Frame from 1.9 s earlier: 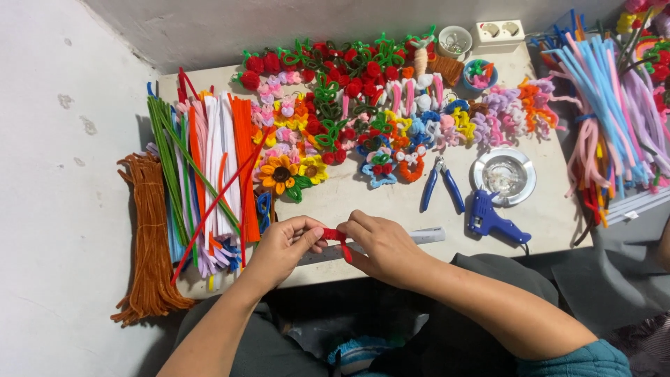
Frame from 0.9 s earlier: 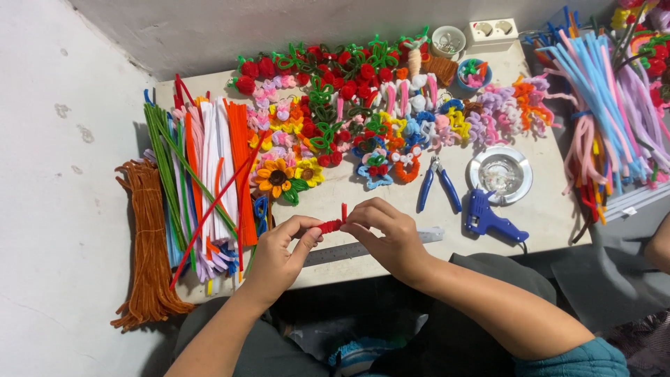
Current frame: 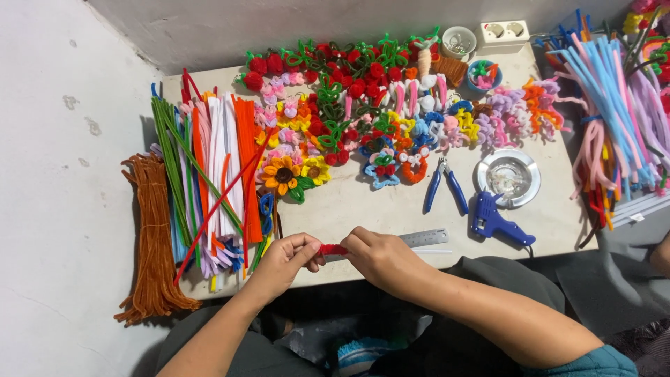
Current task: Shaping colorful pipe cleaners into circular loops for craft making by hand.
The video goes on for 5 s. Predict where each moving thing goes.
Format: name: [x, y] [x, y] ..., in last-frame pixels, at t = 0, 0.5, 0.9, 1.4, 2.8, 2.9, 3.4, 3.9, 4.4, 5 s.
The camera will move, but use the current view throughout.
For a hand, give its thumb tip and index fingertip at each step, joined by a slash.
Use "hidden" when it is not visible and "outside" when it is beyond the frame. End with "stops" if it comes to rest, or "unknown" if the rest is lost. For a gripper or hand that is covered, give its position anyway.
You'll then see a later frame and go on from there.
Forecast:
red pipe cleaner: [332, 249] [340, 258] [342, 268] [334, 237] [342, 235] [343, 237] [341, 240] [337, 237] [331, 229] [336, 239]
translucent white glue stick: [415, 250] [415, 244] [415, 239] [415, 232] [422, 234] [422, 235] [416, 234] [402, 226] [389, 214] [410, 235]
left hand: [319, 245]/[326, 254] [328, 263]/[329, 260] [330, 273]/[333, 265] [316, 231]/[328, 242] [334, 241]/[335, 232] [336, 244]/[336, 235] [337, 245]/[336, 236] [334, 241]/[335, 233] [317, 234]/[322, 232] [326, 237]/[328, 240]
right hand: [349, 251]/[347, 249] [345, 268]/[338, 263] [348, 271]/[346, 278] [350, 239]/[344, 233] [359, 235]/[354, 227] [359, 238]/[354, 230] [353, 240]/[350, 236] [344, 237]/[342, 233] [338, 235]/[331, 217] [335, 240]/[334, 236]

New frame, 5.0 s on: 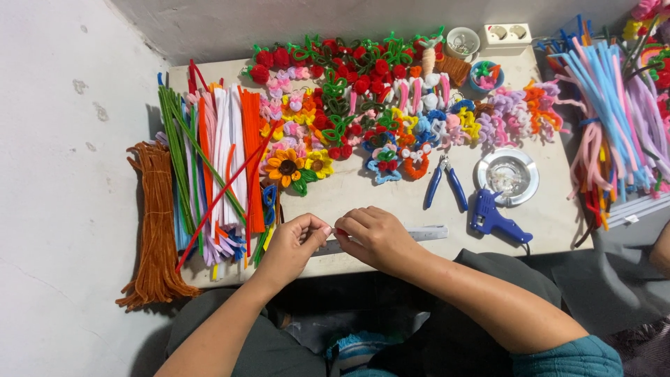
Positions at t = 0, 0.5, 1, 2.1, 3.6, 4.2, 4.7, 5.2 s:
red pipe cleaner: [339, 231] [328, 217] [333, 217] [325, 224] hidden [342, 213] [339, 215] [330, 200]
translucent white glue stick: [412, 229] [356, 216] [366, 220] [408, 222] [351, 207] [360, 207] [354, 218] [377, 179]
left hand: [329, 229]/[331, 232] [312, 212]/[316, 218] [318, 211]/[321, 215] [329, 226]/[328, 204] [350, 215]/[349, 200] [339, 214]/[340, 211] [343, 217]/[344, 216] [323, 203]/[323, 199]
right hand: [338, 233]/[337, 228] [356, 221]/[349, 216] [353, 219]/[346, 213] [346, 224]/[343, 220] [353, 215]/[345, 208] [351, 209]/[344, 203] [349, 218]/[340, 210] [367, 189]/[365, 179]

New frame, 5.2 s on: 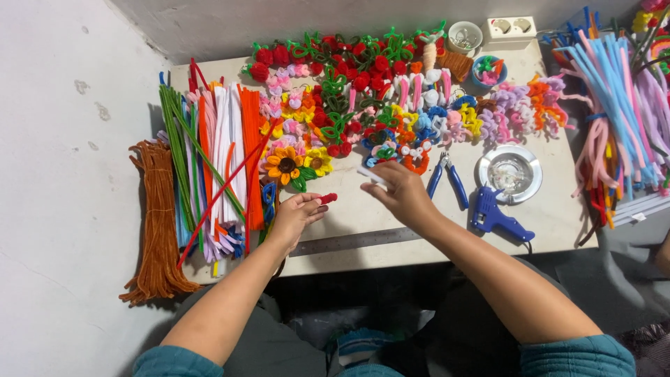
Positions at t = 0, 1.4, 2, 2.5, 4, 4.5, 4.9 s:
red pipe cleaner: [328, 198] [314, 202] stops
translucent white glue stick: [375, 177] [376, 164] [370, 169] [378, 160] [397, 214] [398, 213] [416, 202]
red pipe cleaner: [223, 190] [227, 188] [326, 214] [330, 222] [359, 242] [328, 266] [347, 268]
left hand: [322, 201]/[323, 197] [222, 212]/[218, 205] [325, 228]/[326, 219] [330, 236]/[332, 233] [348, 200]/[348, 198] [347, 203]/[348, 197] [343, 209]/[348, 200]
right hand: [365, 187]/[363, 177] [378, 171]/[377, 163] [378, 173]/[364, 154] [388, 164]/[372, 148] [359, 206]/[349, 197] stops

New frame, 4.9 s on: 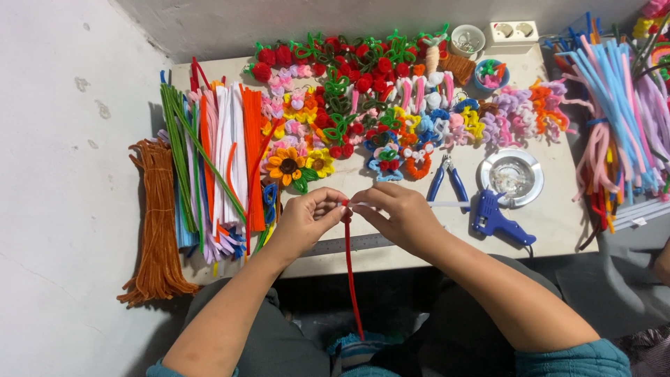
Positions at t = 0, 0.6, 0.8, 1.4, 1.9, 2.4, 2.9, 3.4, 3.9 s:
translucent white glue stick: [419, 204] [361, 199] [375, 208] [374, 228] [387, 162] [377, 151] [385, 156] [405, 162] hidden
red pipe cleaner: [350, 270] [372, 195] [435, 143] [339, 181] [334, 207] [338, 198] [343, 221] [385, 158] [339, 165]
left hand: [346, 211]/[350, 202] [336, 196]/[336, 189] [344, 205]/[350, 199] [362, 232]/[373, 229] [320, 187]/[316, 181] [316, 176]/[312, 164] [324, 184]/[325, 175] [341, 197]/[348, 193] [350, 215]/[362, 209]
right hand: [360, 207]/[353, 200] [351, 206]/[348, 203] [360, 192]/[357, 186] [352, 220]/[354, 218] [361, 204]/[352, 206] [343, 195]/[333, 194] [342, 205]/[334, 207] [350, 188]/[351, 165] [348, 201]/[351, 197]

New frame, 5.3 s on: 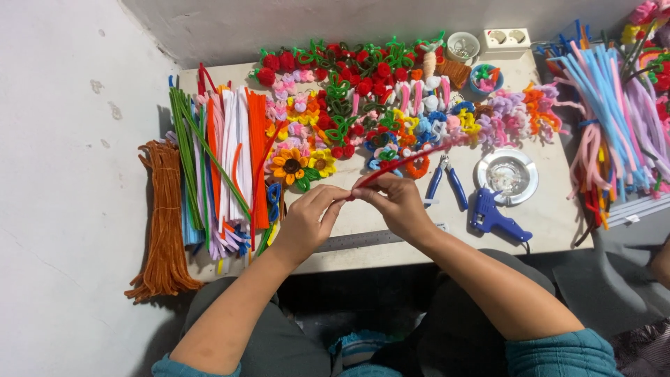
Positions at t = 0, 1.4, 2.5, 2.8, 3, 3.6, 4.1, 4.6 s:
translucent white glue stick: [429, 222] [422, 210] [423, 216] [425, 218] [418, 206] [430, 218] [342, 200] [382, 190]
red pipe cleaner: [396, 163] [343, 263] [341, 173] [342, 240] [349, 218] [355, 267] [323, 199] [330, 219]
left hand: [345, 199]/[353, 195] [343, 200]/[345, 193] [343, 203]/[344, 190] [345, 208]/[353, 203] [339, 208]/[341, 201] [346, 228]/[350, 227] [315, 198]/[318, 196] [311, 197]/[313, 202]
right hand: [353, 190]/[352, 187] [352, 214]/[348, 193] [352, 204]/[347, 195] [355, 210]/[351, 203] [355, 209]/[350, 202] [353, 232]/[345, 230] [352, 205]/[342, 199] [333, 208]/[328, 211]

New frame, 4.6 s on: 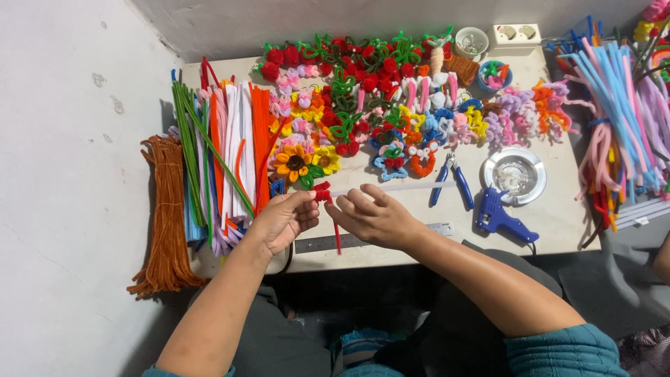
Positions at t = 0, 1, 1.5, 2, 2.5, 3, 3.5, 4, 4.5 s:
translucent white glue stick: [387, 188] [417, 188] [424, 191] [436, 204] [433, 199] [427, 205] [416, 196] [425, 199] [420, 200]
red pipe cleaner: [334, 217] [370, 197] [360, 176] [359, 174] [364, 207] [366, 221] [361, 213] [352, 186] [356, 188]
left hand: [315, 195]/[316, 199] [339, 211]/[346, 204] [351, 215]/[359, 205] [360, 218]/[368, 206] [352, 210]/[365, 203] [333, 197]/[347, 194] [332, 208]/[343, 205] [345, 219]/[351, 212] [340, 216]/[342, 213]
right hand: [337, 206]/[332, 209] [347, 207]/[345, 204] [355, 199]/[354, 200] [365, 201]/[362, 201] [366, 189]/[361, 200] [369, 216]/[359, 208] [352, 216]/[348, 214] [353, 209]/[356, 201] [353, 207]/[347, 197]

